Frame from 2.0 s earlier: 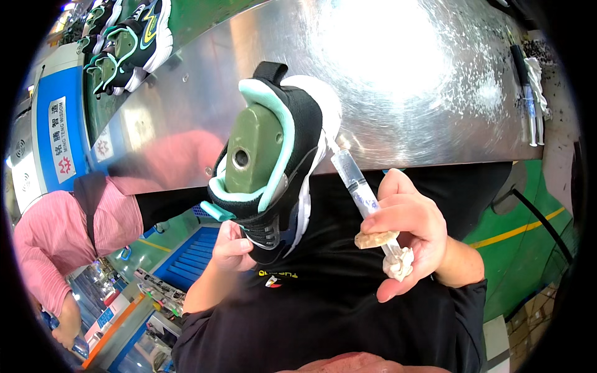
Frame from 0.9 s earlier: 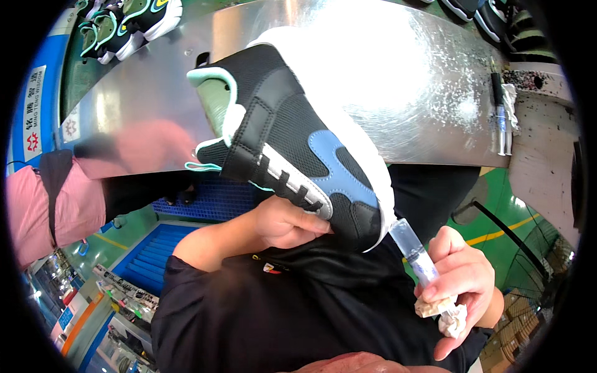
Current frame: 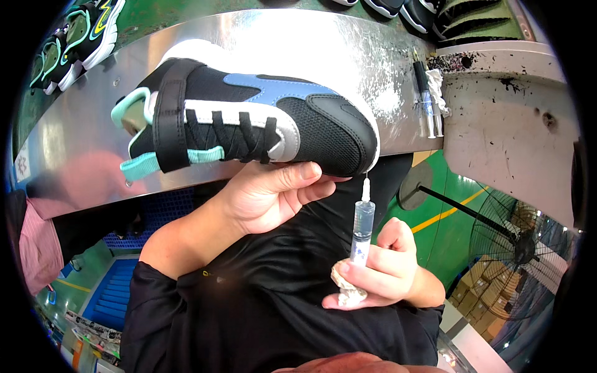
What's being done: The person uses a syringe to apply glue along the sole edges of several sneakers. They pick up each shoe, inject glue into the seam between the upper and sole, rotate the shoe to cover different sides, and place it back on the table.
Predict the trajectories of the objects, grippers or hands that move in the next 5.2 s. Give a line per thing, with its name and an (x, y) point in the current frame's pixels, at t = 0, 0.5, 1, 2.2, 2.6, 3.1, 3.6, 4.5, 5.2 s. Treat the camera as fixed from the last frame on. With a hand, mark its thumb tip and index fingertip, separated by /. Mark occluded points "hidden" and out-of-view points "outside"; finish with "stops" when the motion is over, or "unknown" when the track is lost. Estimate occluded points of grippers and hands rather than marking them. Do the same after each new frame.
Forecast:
clear glue syringe with padded plunger: (361, 241) (358, 234) (395, 175) (363, 155) (385, 131) (383, 137) (385, 140) (392, 148) (351, 82)
black sneaker with mint trim: (252, 121) (247, 107) (168, 155) (159, 155) (187, 6) outside stops
black sneaker with mint trim: (94, 33) (94, 33) (94, 33) (94, 33) (94, 33) (94, 33) (105, 21) (181, 79) (100, 131)
left hand: (308, 168)/(332, 146) (314, 161)/(339, 139) (141, 242)/(159, 207) (134, 244)/(153, 206) (133, 54)/(155, 39) (150, 28)/(133, 13) (96, 32)/(82, 20) (149, 9)/outside (127, 129)/(159, 27)
right hand: (333, 291)/(344, 269) (328, 276)/(340, 258) (397, 328)/(424, 197) (365, 309)/(384, 181) (391, 228)/(386, 126) (370, 205)/(384, 144) (372, 202)/(382, 140) (392, 247)/(392, 153) unknown

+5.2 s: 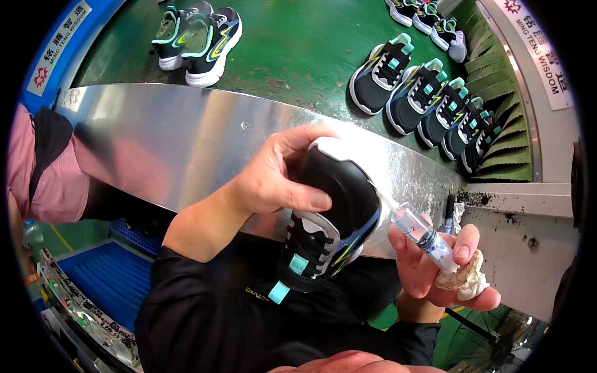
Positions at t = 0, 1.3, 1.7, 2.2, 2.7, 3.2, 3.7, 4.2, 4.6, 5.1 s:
clear glue syringe with padded plunger: (434, 245) (409, 245) (395, 248) (378, 267) (370, 280) (363, 273) (346, 259) (348, 261) (344, 269) (343, 286)
black sneaker with mint trim: (331, 214) (329, 197) (325, 192) (319, 192) (292, 190) (265, 191) (255, 202) (282, 225) (294, 226) (286, 227)
left hand: (320, 210)/(344, 143) (313, 168)/(331, 120) (307, 148)/(324, 117) (295, 115)/(329, 113) (271, 94)/(295, 99) (217, 112)/(239, 117) (189, 206)/(192, 179) (238, 278)/(243, 233) (260, 288)/(271, 248) (261, 298)/(290, 267)
right hand: (502, 300)/(462, 257) (454, 308)/(427, 257) (436, 315)/(406, 262) (416, 324)/(387, 281) (402, 331)/(378, 293) (383, 331)/(367, 287) (347, 320)/(347, 275) (343, 320)/(347, 276) (346, 331)/(348, 285) (355, 346)/(345, 301)

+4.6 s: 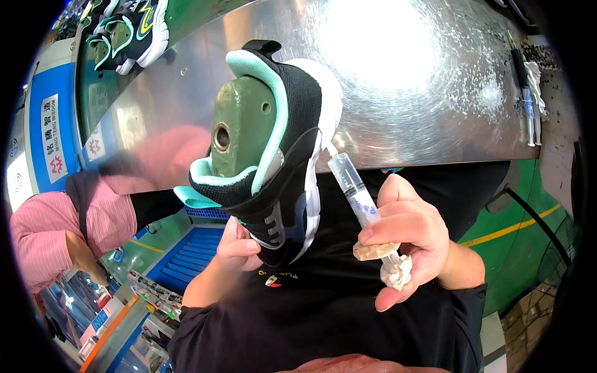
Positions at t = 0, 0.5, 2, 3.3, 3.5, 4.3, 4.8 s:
clear glue syringe with padded plunger: (362, 203) (360, 236) (433, 265) (466, 152) (474, 154) (490, 174) (548, 208)
black sneaker with mint trim: (271, 154) (267, 157) (344, 98) outside stops
black sneaker with mint trim: (140, 34) (140, 34) (140, 34) (152, 16) (149, 22) (238, 78) (239, 111)
left hand: (261, 248)/(282, 186) (278, 255)/(313, 205) (407, 173)/(441, 150) (160, 21)/(125, 28) (132, 38)/(118, 31) (202, 4)/(217, 7) (180, 106)/(219, 2)
right hand: (372, 309)/(364, 236) (379, 338)/(359, 267) (389, 297)/(413, 282) (427, 207)/(459, 158) (435, 206)/(468, 159) (453, 260)/(489, 182) unknown

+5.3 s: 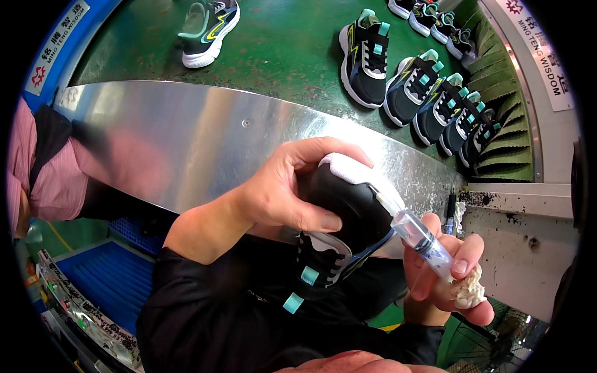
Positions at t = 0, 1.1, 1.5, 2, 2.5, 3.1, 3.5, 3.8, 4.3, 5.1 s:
clear glue syringe with padded plunger: (434, 254) (411, 249) (396, 258) (380, 278) (369, 275) (350, 263) (346, 267) (348, 266) (347, 277) (376, 327)
black sneaker with mint trim: (347, 224) (347, 200) (333, 193) (298, 188) (263, 187) (249, 207) (262, 225) (287, 229) (293, 228) (328, 241)
left hand: (332, 230)/(364, 165) (312, 168)/(337, 125) (305, 141)/(333, 122) (268, 105)/(289, 103) (218, 107)/(240, 109) (194, 199)/(201, 185) (211, 256)/(217, 225) (250, 287)/(259, 239) (264, 297)/(277, 255) (302, 300)/(321, 283)
right hand: (492, 318)/(459, 272) (452, 309)/(430, 265) (433, 315)/(407, 271) (410, 327)/(389, 290) (388, 329)/(375, 288) (352, 320)/(352, 279) (347, 325)/(348, 284) (346, 333)/(349, 284) (348, 334)/(351, 293) outside/(378, 344)

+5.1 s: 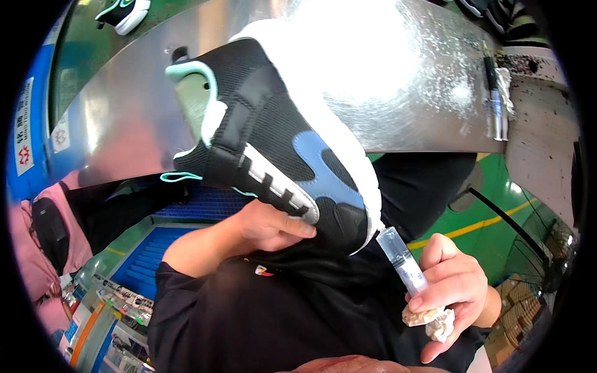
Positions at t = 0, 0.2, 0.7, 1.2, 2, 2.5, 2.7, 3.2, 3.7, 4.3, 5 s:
clear glue syringe with padded plunger: (410, 273) (437, 285) (430, 270) (417, 250) (434, 160) (451, 152) (444, 169) (389, 153) (381, 149) (386, 159) (483, 126)
black sneaker with mint trim: (280, 140) (302, 136) (333, 117) (334, 96) (217, 130) (221, 125) (218, 124) (213, 123) (214, 125) (220, 129) (226, 117)
left hand: (303, 236)/(324, 207) (341, 217)/(368, 192) (384, 177)/(407, 156) (394, 162)/(420, 144) (127, 155)/(137, 124) (125, 122)/(137, 95) (123, 126)/(137, 95) (126, 127)/(137, 95) (128, 130)/(138, 98) (128, 130)/(138, 99) (131, 118)/(145, 93)
right hand: (418, 365)/(411, 307) outside/(433, 321) (389, 325)/(411, 293) (383, 274)/(398, 266) (397, 221)/(428, 166) (436, 220)/(455, 155) (473, 263)/(458, 183) (489, 213)/(427, 164) (483, 213)/(413, 160) (473, 245)/(411, 175) (509, 239)/(494, 145)

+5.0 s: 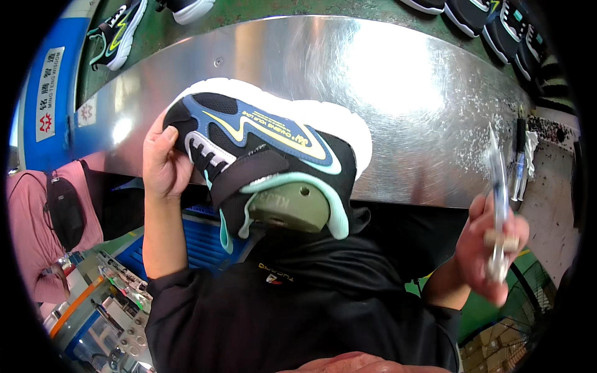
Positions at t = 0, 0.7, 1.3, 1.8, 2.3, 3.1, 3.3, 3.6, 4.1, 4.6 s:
clear glue syringe with padded plunger: (500, 205) (482, 160) (478, 160) (481, 158) (482, 200) (513, 253) (503, 268) (479, 285) (473, 271) (451, 224)
black sneaker with mint trim: (268, 154) (317, 16) outside stops
black sneaker with mint trim: (187, 8) (187, 8) (187, 8) outside (261, 65) (301, 132) (317, 152) (328, 159) (326, 154) (297, 134)
left hand: (168, 128)/(184, 101) (207, 93)/(236, 64) (182, 4)/(172, 11) (178, 1)/outside (189, 37)/(194, 24) (223, 100)/(249, 2) (225, 149)/(269, 24) (238, 188)/(269, 37) (230, 167)/(271, 27) (218, 99)/(239, 7)
right hand: (493, 309)/(504, 226) (456, 201)/(477, 159) (450, 193)/(475, 158) (446, 191)/(476, 158) (461, 242)/(482, 194) unknown

